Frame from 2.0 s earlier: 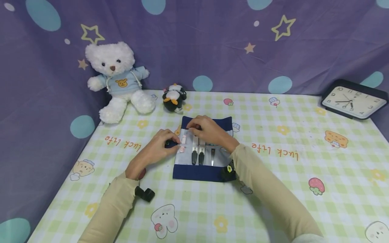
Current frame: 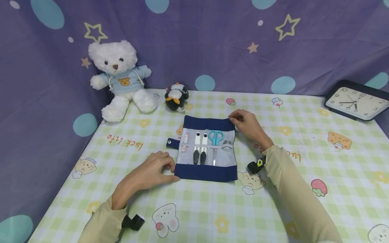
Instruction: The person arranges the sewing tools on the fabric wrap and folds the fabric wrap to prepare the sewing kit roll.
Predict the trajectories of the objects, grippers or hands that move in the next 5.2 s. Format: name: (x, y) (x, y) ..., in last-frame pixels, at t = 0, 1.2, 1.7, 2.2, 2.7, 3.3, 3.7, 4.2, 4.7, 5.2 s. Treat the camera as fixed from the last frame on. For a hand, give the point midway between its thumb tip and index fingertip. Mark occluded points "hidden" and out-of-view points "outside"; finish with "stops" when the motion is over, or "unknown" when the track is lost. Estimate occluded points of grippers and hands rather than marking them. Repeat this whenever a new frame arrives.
navy fabric sewing kit wrap with tools: (207, 148) (214, 146) (217, 143) (219, 143) (219, 143) (219, 142) stops
left hand: (172, 176) (171, 148) (179, 128) (185, 118) (187, 122) (189, 166) (186, 162) (185, 156) (184, 154) (185, 149)
right hand: (225, 118) (247, 139) (249, 156) (245, 168) (244, 169) (243, 170) (244, 167) (247, 164) (246, 161) (247, 152)

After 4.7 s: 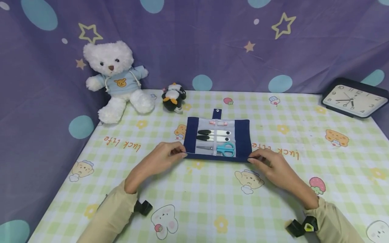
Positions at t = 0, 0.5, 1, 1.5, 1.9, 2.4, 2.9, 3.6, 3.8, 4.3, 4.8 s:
left hand: (182, 154) (183, 149) (183, 149) (184, 151) (186, 156) (184, 151) (184, 141) (184, 136) stops
right hand: (244, 160) (244, 151) (242, 149) (240, 158) (239, 157) (240, 154) (241, 146) (241, 140) (241, 139) (241, 136) (242, 139)

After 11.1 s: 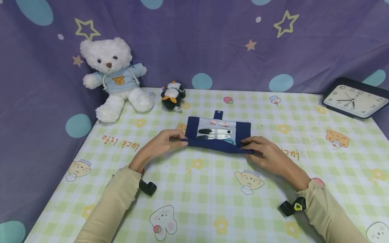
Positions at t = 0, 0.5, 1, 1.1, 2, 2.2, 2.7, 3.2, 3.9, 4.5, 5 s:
left hand: (182, 144) (182, 143) (181, 140) (181, 138) (184, 128) stops
right hand: (239, 153) (239, 152) (239, 149) (239, 146) (241, 134) (240, 134) (241, 136) (242, 132) (219, 113) (215, 111) (212, 115)

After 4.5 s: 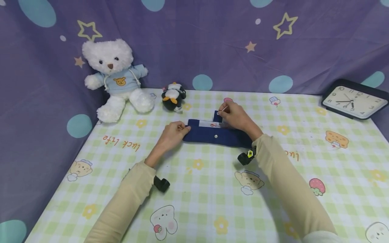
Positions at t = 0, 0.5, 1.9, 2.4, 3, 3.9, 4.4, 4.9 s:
right hand: (215, 112) (212, 115) (212, 139) (212, 141) (211, 139) (243, 137) (246, 138) (246, 135)

